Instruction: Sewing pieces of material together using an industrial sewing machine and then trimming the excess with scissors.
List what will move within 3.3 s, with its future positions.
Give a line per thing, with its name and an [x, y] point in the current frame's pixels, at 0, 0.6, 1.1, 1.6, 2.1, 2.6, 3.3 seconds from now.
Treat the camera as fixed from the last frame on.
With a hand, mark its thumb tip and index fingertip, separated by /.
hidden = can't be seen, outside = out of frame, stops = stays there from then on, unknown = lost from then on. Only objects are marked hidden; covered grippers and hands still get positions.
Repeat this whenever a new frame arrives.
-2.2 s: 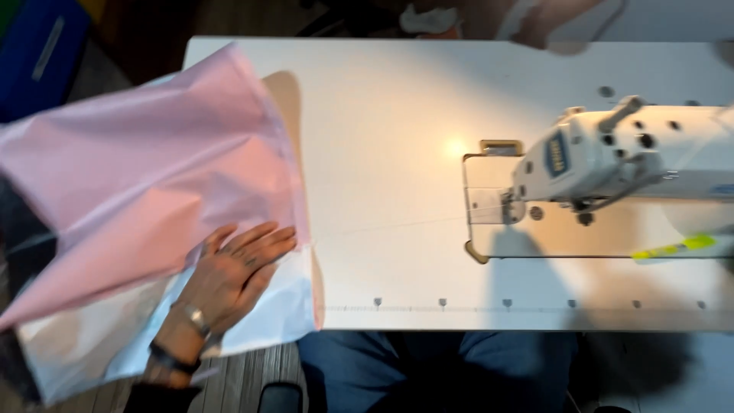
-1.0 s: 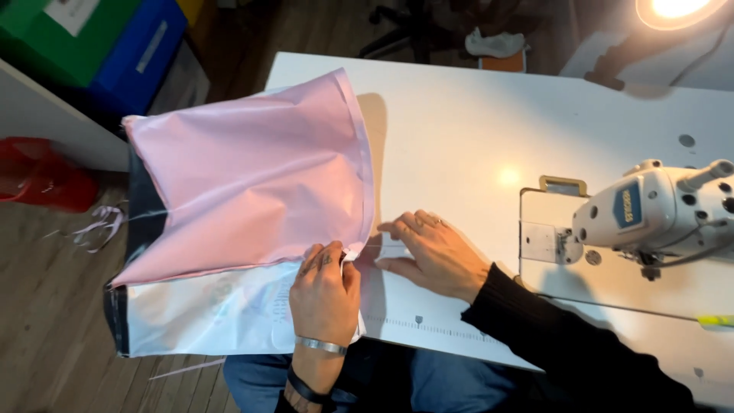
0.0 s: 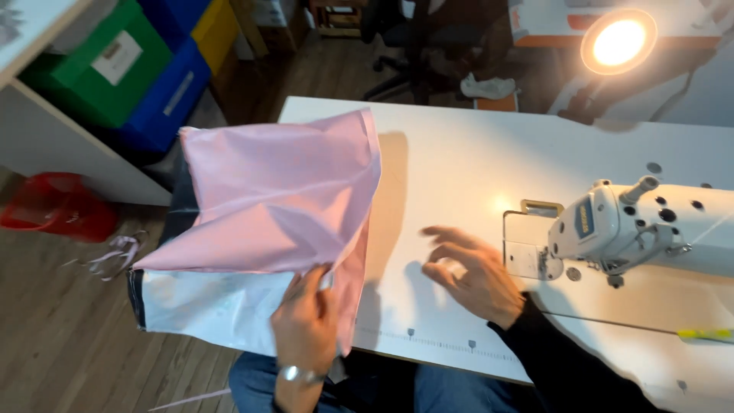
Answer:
pink and white fabric bag: [262, 235] [139, 393] outside [298, 71] [414, 125] [411, 140] [402, 131]
left hand: [324, 288]/[321, 264] outside outside [471, 116]/[469, 114] [445, 275]/[473, 264] [323, 213]/[303, 196] [281, 223]/[286, 227]
right hand: [424, 267]/[431, 263] [325, 227]/[285, 212] [512, 361]/[482, 338] [444, 232]/[457, 201] [441, 219]/[452, 178] [362, 302]/[364, 270] [373, 216]/[372, 186]

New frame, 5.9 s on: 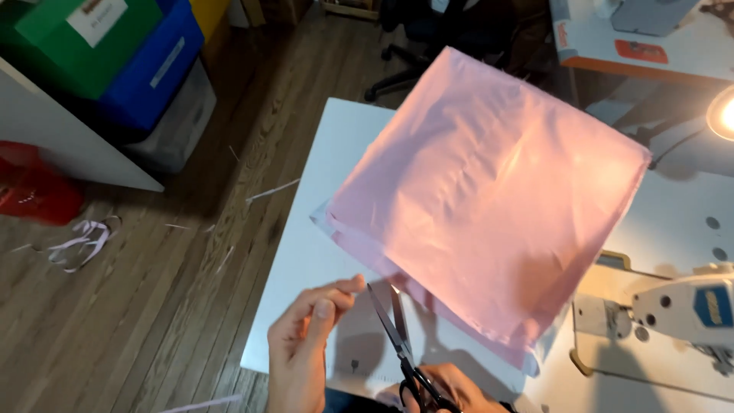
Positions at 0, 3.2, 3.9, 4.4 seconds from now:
black-handled scissors: [405, 356] [475, 336] [436, 208] [443, 201]
left hand: [323, 306]/[348, 309] [278, 312]/[279, 299] [345, 284]/[356, 266] [358, 280]/[362, 276]
right hand: [439, 404]/[415, 384] [480, 388]/[467, 379] [414, 236]/[415, 245] [419, 222]/[419, 238]

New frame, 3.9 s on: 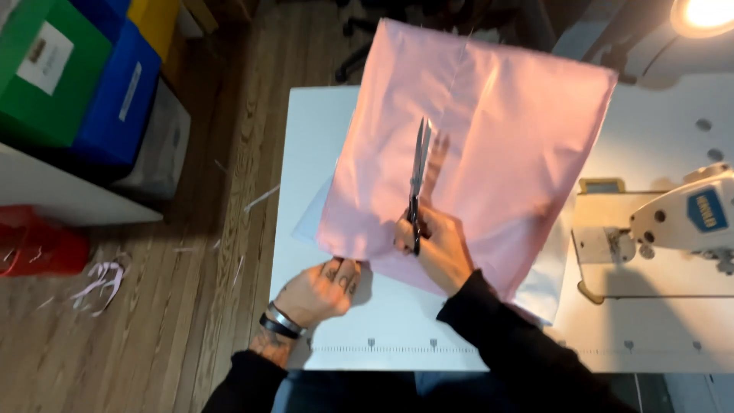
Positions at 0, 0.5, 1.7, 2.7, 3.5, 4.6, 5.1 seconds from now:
pink and white fabric bag: [468, 166] [468, 162] [477, 168] [434, 162] [445, 161] [444, 164] [431, 170]
black-handled scissors: [415, 193] [421, 185] [426, 182] [408, 185] [402, 176] [404, 175] [438, 302]
left hand: [340, 284]/[347, 265] [349, 284]/[352, 279] [343, 259]/[349, 248] [248, 320]/[249, 325] [336, 262]/[343, 252] [335, 291]/[324, 284] [343, 278]/[339, 275]
right hand: [398, 227]/[401, 235] [400, 212]/[404, 226] [404, 215]/[409, 225] [389, 224]/[400, 230] [381, 214]/[392, 219] [386, 214]/[395, 219] [464, 338]/[464, 309]

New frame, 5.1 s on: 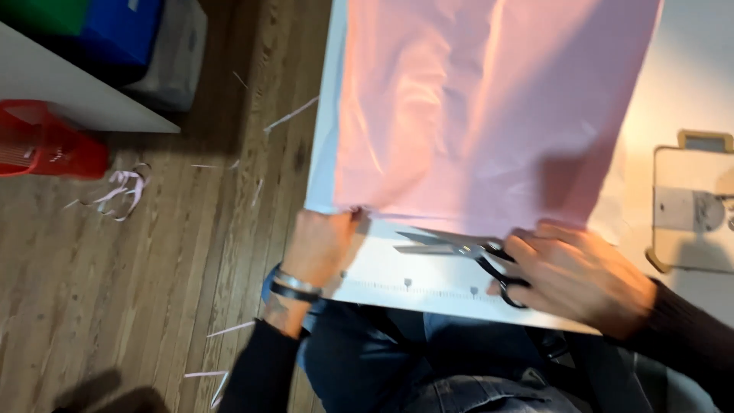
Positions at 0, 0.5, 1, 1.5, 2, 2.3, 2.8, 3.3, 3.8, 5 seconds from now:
pink and white fabric bag: [487, 98] [487, 98] [487, 98] [487, 98] [487, 98] [487, 98] [487, 98] [487, 98] [498, 104] [470, 110]
black-handled scissors: [473, 249] [442, 231] [461, 262] [440, 233] [428, 225] [433, 235] [446, 232] [455, 230] [477, 217] [488, 216]
left hand: [361, 219]/[356, 215] [349, 236]/[347, 230] [357, 237]/[327, 230] [350, 234]/[349, 230] [353, 226]/[351, 220] [357, 219]/[353, 208] [346, 215]/[339, 208] [317, 229]/[311, 228] [337, 223]/[305, 216] [368, 252]/[394, 267]
right hand: [500, 286]/[503, 257] [472, 273]/[497, 240] [493, 304]/[521, 288] [465, 265]/[481, 236] [469, 256]/[472, 235] [462, 272]/[475, 246] [472, 271]/[497, 253] [480, 271]/[506, 245] [493, 259]/[511, 238] [499, 286]/[548, 246]

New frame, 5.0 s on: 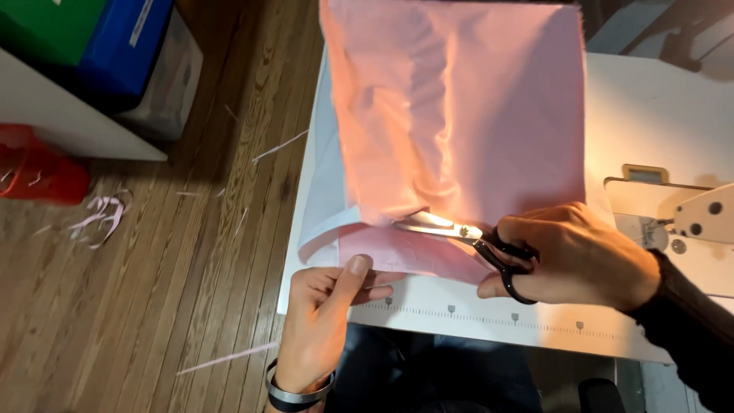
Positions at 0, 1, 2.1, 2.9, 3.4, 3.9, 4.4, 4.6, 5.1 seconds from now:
pink and white fabric bag: [453, 138] [448, 142] [452, 144] [459, 147] [460, 148] [456, 147] [444, 151] [434, 146] [447, 120]
black-handled scissors: [470, 234] [474, 259] [506, 256] [518, 255] [515, 261] [515, 254] [579, 218] [563, 191] [476, 115]
left hand: [360, 259]/[383, 277] [361, 265]/[398, 263] [370, 268]/[400, 255] [373, 268]/[409, 252] [388, 271]/[418, 264] [389, 272]/[425, 275] [358, 257]/[395, 265] [364, 237]/[369, 247] [131, 293]/[154, 301]
right hand: [481, 299]/[524, 262] [514, 297]/[530, 246] [569, 285]/[569, 251] [582, 280]/[573, 231] [573, 289]/[566, 247] [586, 286]/[571, 229] [572, 275]/[580, 253] [521, 256]/[538, 246] [442, 148]/[454, 143]

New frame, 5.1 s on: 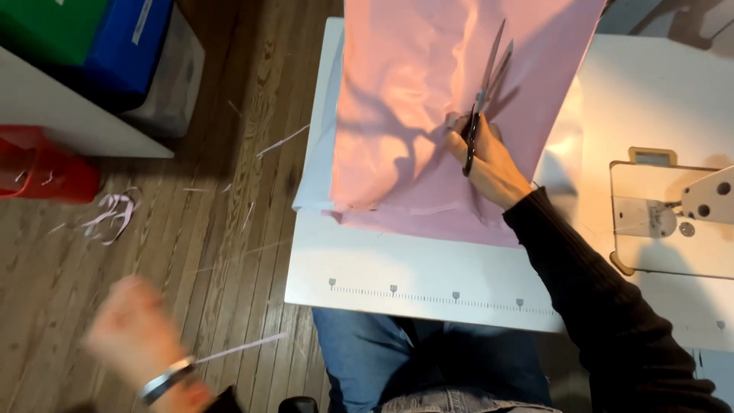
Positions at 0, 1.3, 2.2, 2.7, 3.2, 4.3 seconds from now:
pink and white fabric bag: [450, 109] [435, 135] [435, 135] [442, 130] stops
black-handled scissors: [479, 103] [396, 284] [429, 132] [380, 119] [374, 116] [414, 260]
left hand: [141, 292]/[164, 299] [316, 253]/[317, 254] [340, 286]/[339, 261] [343, 318]/[328, 318] [348, 262]/[343, 250] [352, 262]/[347, 256]
right hand: [445, 138]/[458, 132] [413, 332]/[456, 322] [418, 201]/[430, 193] [370, 167]/[383, 157] [363, 165]/[376, 159] [442, 289]/[473, 297]

